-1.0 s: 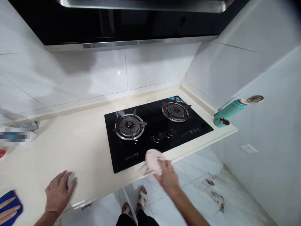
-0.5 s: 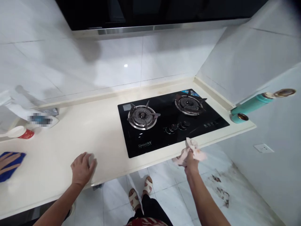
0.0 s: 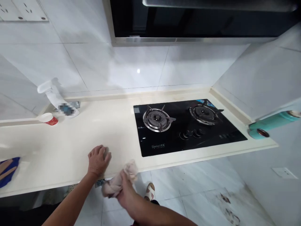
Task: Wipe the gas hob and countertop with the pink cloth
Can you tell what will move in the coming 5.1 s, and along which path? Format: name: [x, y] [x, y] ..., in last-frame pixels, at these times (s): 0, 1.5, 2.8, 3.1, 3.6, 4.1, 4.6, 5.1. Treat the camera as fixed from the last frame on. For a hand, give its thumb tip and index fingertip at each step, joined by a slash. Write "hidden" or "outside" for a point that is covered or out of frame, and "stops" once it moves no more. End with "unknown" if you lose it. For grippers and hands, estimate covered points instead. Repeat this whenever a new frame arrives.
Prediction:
pink cloth: [120, 180] [138, 164] [190, 195] [195, 180] [161, 148] [161, 156] [224, 137] [176, 117]
left hand: [109, 153]/[106, 148] [107, 153]/[106, 148] [107, 152]/[106, 148] [107, 152]/[105, 148] [107, 152]/[105, 148] [106, 152]/[105, 147] [118, 141]/[113, 139] [120, 143]/[113, 141]
right hand: [122, 169]/[114, 174] [143, 177]/[139, 164] [186, 190]/[181, 177] [202, 167]/[190, 160] [162, 148]/[166, 142] [162, 167]/[156, 155] [227, 134]/[225, 130] [180, 123]/[174, 118]

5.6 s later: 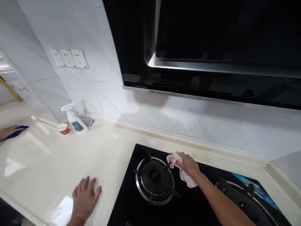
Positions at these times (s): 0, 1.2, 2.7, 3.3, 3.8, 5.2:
pink cloth: [181, 167] [159, 151] [187, 223] outside [121, 209] [136, 152]
left hand: [97, 187]/[95, 180] [97, 187]/[95, 180] [99, 186]/[96, 179] [98, 186]/[96, 180] outside/[115, 201] [138, 158]/[141, 153]
right hand: [178, 161]/[178, 156] [157, 152]/[156, 147] outside outside/[132, 216] [121, 210]/[127, 198] outside

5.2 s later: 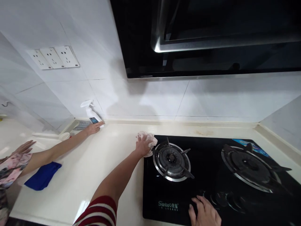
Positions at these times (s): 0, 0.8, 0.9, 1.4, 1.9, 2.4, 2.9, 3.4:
pink cloth: [147, 143] [155, 193] [160, 195] [174, 196] [199, 207] [210, 174] [196, 177] [191, 187]
left hand: [151, 147]/[152, 142] [162, 221]/[162, 204] outside/[169, 209] [146, 206]/[148, 189] [127, 190]/[127, 181] stops
right hand: [190, 206]/[191, 200] [191, 205]/[191, 198] [191, 204]/[191, 198] [163, 225]/[158, 197] [196, 199]/[196, 196] [209, 167]/[212, 160] [190, 180]/[194, 165] [182, 181]/[196, 171]

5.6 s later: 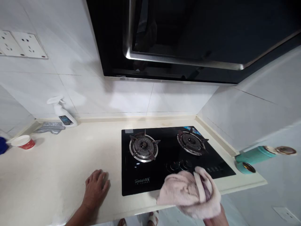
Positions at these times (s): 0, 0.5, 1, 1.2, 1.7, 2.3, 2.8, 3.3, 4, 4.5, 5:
pink cloth: [190, 192] [163, 166] [154, 182] [149, 185] [143, 189] [199, 205] [155, 180] [179, 154] [170, 147] [189, 157] [167, 185]
right hand: [203, 178]/[195, 169] [164, 159]/[163, 150] [155, 171]/[157, 164] [145, 177]/[149, 166] [134, 199]/[133, 182] [209, 192]/[206, 191] [152, 196]/[148, 178] [176, 145]/[177, 140] [170, 151]/[167, 146] [193, 159]/[187, 156] [170, 194]/[168, 186]

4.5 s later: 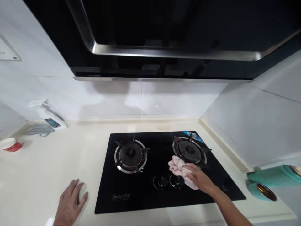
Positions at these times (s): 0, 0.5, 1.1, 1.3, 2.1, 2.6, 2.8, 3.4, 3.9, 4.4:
pink cloth: [182, 171] [151, 206] [95, 197] [96, 192] [104, 140] [85, 219] [93, 184] [100, 208] outside [108, 193]
left hand: [84, 196]/[82, 185] [86, 195]/[84, 186] [91, 207]/[89, 190] [107, 211]/[106, 191] [108, 145]/[108, 139] outside/[88, 220] [88, 201]/[89, 192] outside/[107, 212] outside [108, 178]/[109, 171]
right hand: [187, 174]/[181, 170] [152, 218]/[152, 206] [111, 194]/[112, 186] [118, 195]/[123, 184] [119, 197]/[124, 186] [119, 196]/[122, 186] [122, 196]/[123, 187] [124, 196]/[126, 189] [121, 198]/[124, 191] [125, 197]/[127, 190]

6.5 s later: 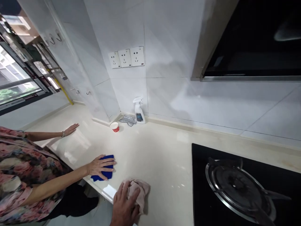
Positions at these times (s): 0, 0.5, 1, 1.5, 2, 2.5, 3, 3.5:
pink cloth: [137, 195] [138, 143] [185, 154] [178, 222] [146, 161] [180, 182] [145, 201] [139, 200]
left hand: [134, 201]/[139, 189] [141, 140]/[136, 136] [192, 160]/[192, 156] outside [147, 158]/[148, 152] [188, 186]/[189, 179] [153, 205]/[154, 190] [124, 190]/[125, 181]

